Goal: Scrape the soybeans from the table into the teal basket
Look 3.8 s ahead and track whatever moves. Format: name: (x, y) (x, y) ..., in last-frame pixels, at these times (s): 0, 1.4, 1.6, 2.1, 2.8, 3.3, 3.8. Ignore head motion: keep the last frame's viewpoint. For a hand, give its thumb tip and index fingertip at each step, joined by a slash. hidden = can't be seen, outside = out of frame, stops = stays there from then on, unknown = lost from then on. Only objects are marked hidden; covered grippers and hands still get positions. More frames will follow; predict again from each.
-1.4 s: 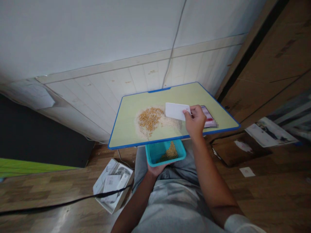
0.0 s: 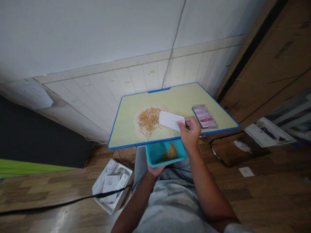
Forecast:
white rectangular scraper card: (172, 121) (172, 123) (174, 121) (176, 120) (171, 123) (169, 121) (167, 115)
right hand: (178, 121)/(181, 124) (178, 123)/(182, 126) (180, 121)/(184, 125) (182, 120)/(188, 124) (177, 124)/(182, 127) (175, 122)/(180, 125) (173, 116)/(177, 118)

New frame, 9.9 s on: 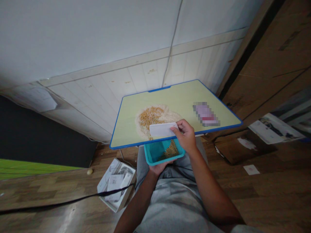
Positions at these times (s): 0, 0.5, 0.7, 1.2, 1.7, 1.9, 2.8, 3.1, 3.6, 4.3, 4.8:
right hand: (170, 127)/(175, 129) (169, 128)/(176, 130) (169, 128)/(175, 130) (167, 129)/(173, 131) (166, 129)/(173, 131) (165, 129)/(172, 131) (163, 131)/(172, 132) (163, 131)/(172, 132) (164, 130)/(172, 131) (164, 130)/(172, 131) (166, 128)/(175, 131)

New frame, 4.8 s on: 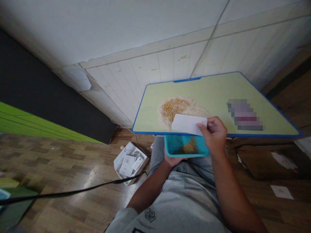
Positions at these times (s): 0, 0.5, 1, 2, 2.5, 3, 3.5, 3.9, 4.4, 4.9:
white rectangular scraper card: (189, 124) (194, 118) (201, 115) (194, 119) (191, 121) (191, 124) (207, 113) (191, 122) (198, 114) (205, 112)
right hand: (195, 122)/(204, 127) (201, 119)/(207, 122) (209, 117)/(215, 120) (201, 119)/(208, 121) (198, 120)/(207, 123) (197, 121)/(205, 124) (216, 113)/(224, 119) (198, 120)/(206, 124) (205, 116)/(210, 119) (212, 114)/(218, 120)

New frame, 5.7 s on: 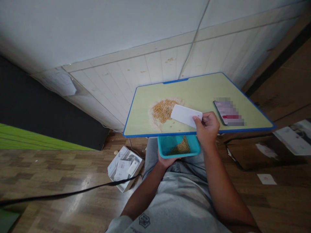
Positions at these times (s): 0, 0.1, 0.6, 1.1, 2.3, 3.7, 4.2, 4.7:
white rectangular scraper card: (186, 116) (184, 117) (180, 121) (181, 124) (179, 124) (190, 115) (192, 113) (182, 117)
right hand: (193, 116)/(200, 120) (191, 117)/(198, 120) (187, 119)/(194, 121) (187, 120)/(195, 123) (185, 121)/(192, 123) (196, 116)/(203, 119) (197, 114)/(205, 117) (189, 117)/(196, 120)

